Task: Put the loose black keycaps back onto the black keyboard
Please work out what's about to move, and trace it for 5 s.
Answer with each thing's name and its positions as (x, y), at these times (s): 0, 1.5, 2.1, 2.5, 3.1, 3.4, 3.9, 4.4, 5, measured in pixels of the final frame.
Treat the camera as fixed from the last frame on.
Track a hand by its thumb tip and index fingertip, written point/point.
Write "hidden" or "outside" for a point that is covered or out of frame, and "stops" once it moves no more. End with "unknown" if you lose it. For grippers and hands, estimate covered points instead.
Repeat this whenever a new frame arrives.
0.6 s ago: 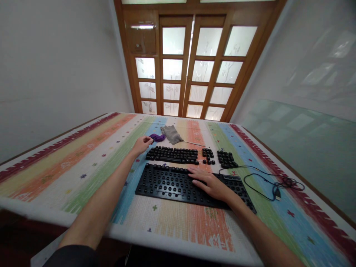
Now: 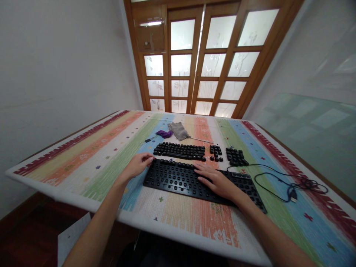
black keycap: hidden hidden hidden hidden (163, 142) (162, 133) (156, 162) (159, 163) (157, 160)
left hand: (154, 159)/(155, 161) (155, 162)/(155, 160) (157, 157)/(156, 154) (163, 139)/(162, 139) (166, 142)/(165, 140) (165, 134)/(162, 136) (156, 164)/(156, 164) (158, 164)/(160, 167) (156, 166)/(161, 165)

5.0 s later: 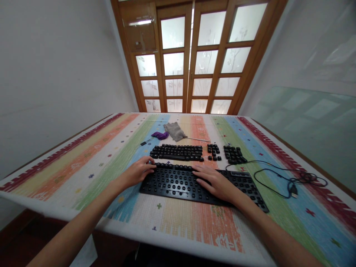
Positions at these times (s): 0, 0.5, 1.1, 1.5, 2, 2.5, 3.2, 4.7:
left hand: (152, 170)/(158, 170) (154, 170)/(158, 170) (152, 170)/(155, 169) (151, 169)/(153, 170) (151, 169)/(153, 170) (151, 169)/(153, 171) (149, 167)/(150, 173) (151, 168)/(154, 170)
right hand: (199, 181)/(191, 175) (199, 181)/(191, 175) (199, 181)/(191, 174) (199, 181)/(191, 174) (189, 176)/(183, 174) (156, 175)/(153, 173) (157, 174)/(154, 173) (160, 174)/(153, 171)

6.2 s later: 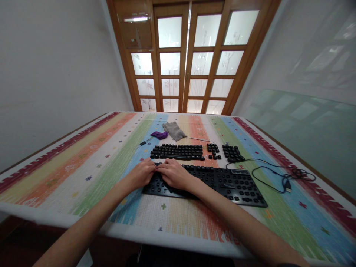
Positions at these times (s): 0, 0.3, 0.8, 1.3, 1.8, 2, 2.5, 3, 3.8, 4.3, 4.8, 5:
black keycap: hidden hidden hidden hidden (164, 144) (163, 144) (160, 157) (157, 165) (158, 168) (159, 168) hidden hidden
left hand: (153, 171)/(156, 176) (154, 172)/(155, 176) (158, 157)/(157, 160) (166, 142)/(165, 141) (166, 143)/(165, 141) (166, 141)/(165, 139) (161, 158)/(161, 159) (159, 166)/(159, 165) (157, 171)/(160, 169) (158, 170)/(160, 172) stops
right hand: (162, 175)/(157, 173) (161, 173)/(157, 172) (166, 164)/(165, 165) (168, 165)/(166, 165) (168, 165)/(166, 165) (168, 165)/(166, 165) (167, 165)/(165, 164) (159, 171)/(158, 168) (160, 171)/(157, 172) (159, 174)/(159, 173) (167, 154)/(164, 155) (168, 147)/(166, 148)

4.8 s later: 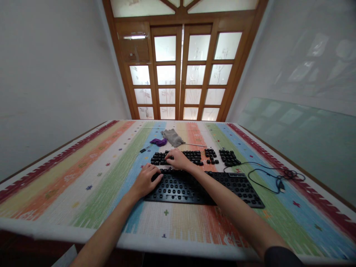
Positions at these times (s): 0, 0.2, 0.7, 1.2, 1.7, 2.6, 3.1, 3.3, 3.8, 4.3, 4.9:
black keycap: hidden hidden (167, 152) (165, 150) (164, 172) (163, 172) (163, 172) hidden hidden hidden hidden
black keycap: hidden hidden hidden hidden hidden hidden hidden hidden (169, 153) (170, 149) (169, 173)
left hand: (161, 175)/(161, 177) (161, 175)/(161, 177) (161, 174)/(161, 177) (161, 175)/(161, 177) (162, 178)/(165, 173) (163, 177)/(165, 178) (163, 178)/(164, 180) (162, 177)/(166, 176) stops
right hand: (167, 160)/(164, 162) (168, 153)/(166, 154) (167, 151)/(165, 153) (166, 151)/(165, 150) (166, 174)/(166, 174) (165, 177)/(166, 180) (164, 182)/(166, 182) (168, 164)/(169, 167) (170, 151)/(169, 153) (169, 150)/(168, 150) (170, 177)/(171, 177)

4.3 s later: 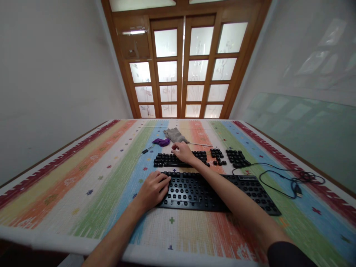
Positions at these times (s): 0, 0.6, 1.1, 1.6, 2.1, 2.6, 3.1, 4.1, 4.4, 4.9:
black keycap: (173, 150) (174, 176) (171, 176) (171, 177) (173, 176) (173, 176) (172, 175) hidden hidden hidden
left hand: (168, 184)/(173, 180) (170, 185)/(171, 181) (168, 183)/(172, 181) (168, 183)/(172, 183) (168, 183)/(172, 183) (168, 183)/(174, 180) (170, 184)/(175, 183) (173, 189)/(178, 179) stops
right hand: (173, 151)/(172, 150) (175, 180)/(176, 180) (172, 180)/(173, 181) (174, 181)/(171, 181) (174, 180)/(176, 183) (175, 181)/(174, 183) (175, 181)/(173, 183) (180, 155)/(177, 155) (177, 152)/(175, 151) (174, 150)/(171, 150)

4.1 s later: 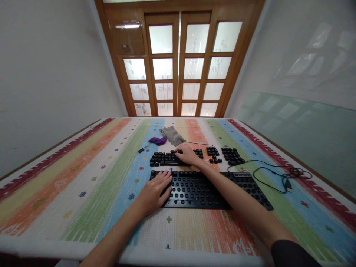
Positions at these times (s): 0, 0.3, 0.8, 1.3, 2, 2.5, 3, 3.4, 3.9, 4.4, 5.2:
black keycap: hidden (173, 152) (170, 149) (172, 171) (174, 175) (175, 175) hidden hidden hidden hidden hidden
black keycap: hidden hidden hidden hidden hidden hidden hidden hidden (173, 152) (172, 151) (177, 177)
left hand: (170, 188)/(175, 178) (170, 188)/(175, 179) (170, 188)/(175, 178) (169, 188)/(176, 177) (168, 186)/(173, 184) (172, 191)/(179, 183) (172, 192)/(179, 184) (172, 192)/(178, 185) (176, 196)/(179, 186) (172, 193)/(176, 188) (167, 188)/(170, 180)
right hand: (177, 153)/(173, 154) (173, 150)/(172, 150) (171, 149)/(168, 148) (175, 171)/(172, 173) (175, 180)/(175, 183) (176, 182)/(177, 184) (178, 164)/(178, 167) (178, 150)/(175, 151) (175, 151)/(172, 152) (173, 152)/(172, 152) (179, 180)/(178, 182)

